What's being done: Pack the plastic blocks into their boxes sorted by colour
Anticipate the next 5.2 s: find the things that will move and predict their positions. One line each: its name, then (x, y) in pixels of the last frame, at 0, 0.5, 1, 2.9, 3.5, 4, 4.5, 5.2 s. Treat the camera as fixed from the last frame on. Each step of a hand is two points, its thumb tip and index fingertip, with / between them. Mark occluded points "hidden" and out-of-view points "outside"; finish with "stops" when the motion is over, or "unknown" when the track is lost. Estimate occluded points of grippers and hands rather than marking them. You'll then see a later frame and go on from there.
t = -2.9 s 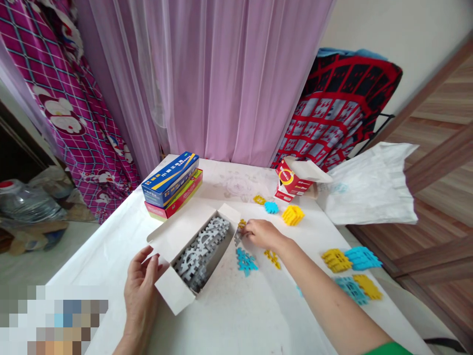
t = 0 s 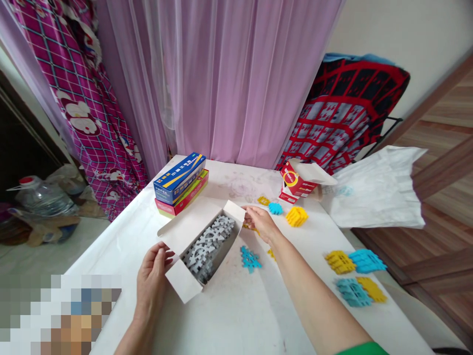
red cardboard box of grey blocks: (207, 248) (206, 247) (206, 257) (206, 258) (205, 258) (207, 255) (205, 257) (207, 260)
left hand: (167, 246)/(166, 245) (154, 289)/(161, 276) (166, 276)/(167, 257) (166, 237)/(164, 218) (163, 247)/(159, 215) (172, 246)/(164, 209) (166, 256)/(179, 228) (176, 262)/(184, 236)
right hand: (244, 210)/(239, 210) (243, 211)/(240, 216) (250, 257)/(240, 245) unknown

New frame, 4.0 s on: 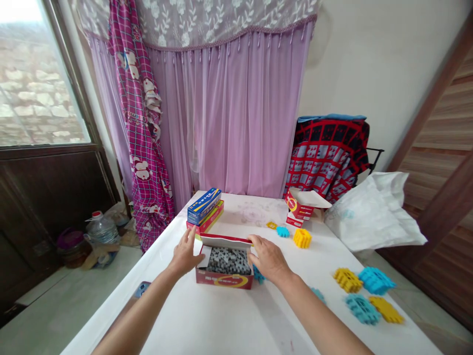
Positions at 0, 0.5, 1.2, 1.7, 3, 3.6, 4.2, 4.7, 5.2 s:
red cardboard box of grey blocks: (225, 265) (223, 265) (224, 267) (225, 266) (227, 245) (231, 215) stops
red cardboard box with white interior: (302, 203) (302, 203) (302, 203) (302, 203) (302, 203) (302, 203) (302, 199) (284, 207) (226, 260)
left hand: (200, 254)/(194, 226) (197, 257)/(205, 237) (204, 260)/(208, 244) (201, 264)/(212, 252) (223, 246)/(222, 227) (235, 216)/(225, 208) (236, 243)/(237, 226) (236, 243)/(232, 225) (211, 255)/(195, 245)
right hand: (253, 254)/(245, 241) (254, 266)/(242, 246) (246, 268)/(240, 251) (247, 272)/(239, 259) (289, 286)/(283, 268) (323, 291)/(315, 277) (296, 199)/(299, 202) (302, 216)/(299, 216) (257, 262)/(254, 262)

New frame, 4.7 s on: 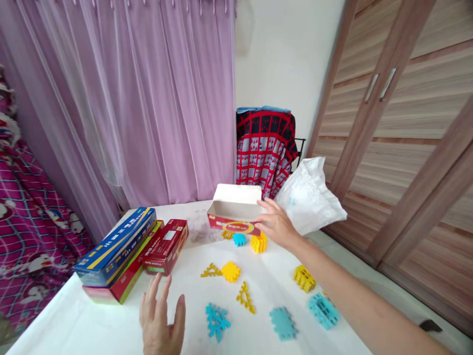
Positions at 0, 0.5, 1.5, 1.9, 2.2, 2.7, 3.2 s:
red cardboard box with white interior: (236, 214) outside outside (177, 353) (185, 351) (183, 353) outside
left hand: (177, 298)/(164, 275) outside outside outside/(156, 350) outside/(158, 353) outside outside
right hand: (256, 224)/(253, 224) (208, 328)/(204, 326) outside/(218, 353) outside outside outside outside

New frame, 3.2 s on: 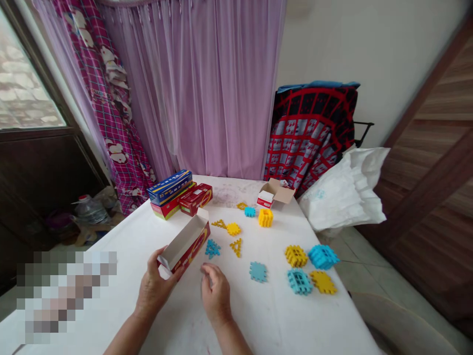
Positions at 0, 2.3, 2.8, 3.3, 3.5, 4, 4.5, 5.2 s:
flat yellow square block: (323, 282) (324, 278) (329, 281) (331, 282) (295, 254) (200, 227) (196, 236) (198, 236)
right hand: (209, 278)/(201, 267) (324, 285)/(330, 278) (325, 284)/(342, 283) (326, 284)/(349, 291) (290, 260)/(309, 258) (200, 234)/(204, 222) (222, 234)/(221, 227) (232, 234)/(238, 228)

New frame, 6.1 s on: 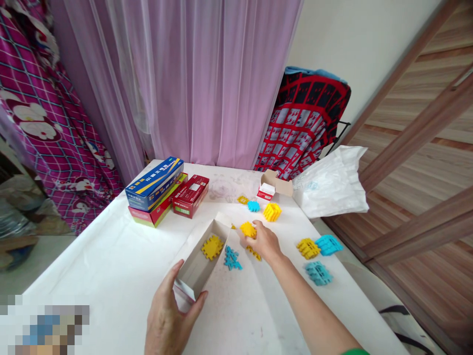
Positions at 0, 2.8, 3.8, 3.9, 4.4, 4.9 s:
stack of yellow lattice blocks: (308, 248) (307, 244) (195, 265) (190, 274) (189, 276) (188, 277)
right hand: (249, 237)/(253, 224) (306, 250)/(309, 237) (202, 264)/(205, 238) (221, 251)/(218, 235) (215, 259)/(209, 266) (295, 239)/(292, 236)

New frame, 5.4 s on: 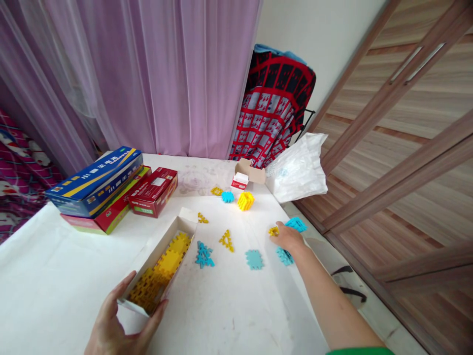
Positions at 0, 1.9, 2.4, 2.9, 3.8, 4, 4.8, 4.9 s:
yellow lattice square block: (273, 232) hidden hidden (166, 240) (162, 251) (162, 250) hidden hidden
yellow ring-shaped block: (217, 191) (215, 190) (209, 185) (206, 241) (199, 248) (197, 246) (172, 243) hidden
right hand: (274, 236)/(278, 228) (216, 193)/(218, 189) (209, 189)/(210, 187) (222, 220)/(217, 215) (205, 245)/(207, 238) (195, 258)/(201, 243) (169, 258)/(168, 253) (170, 260)/(163, 264)

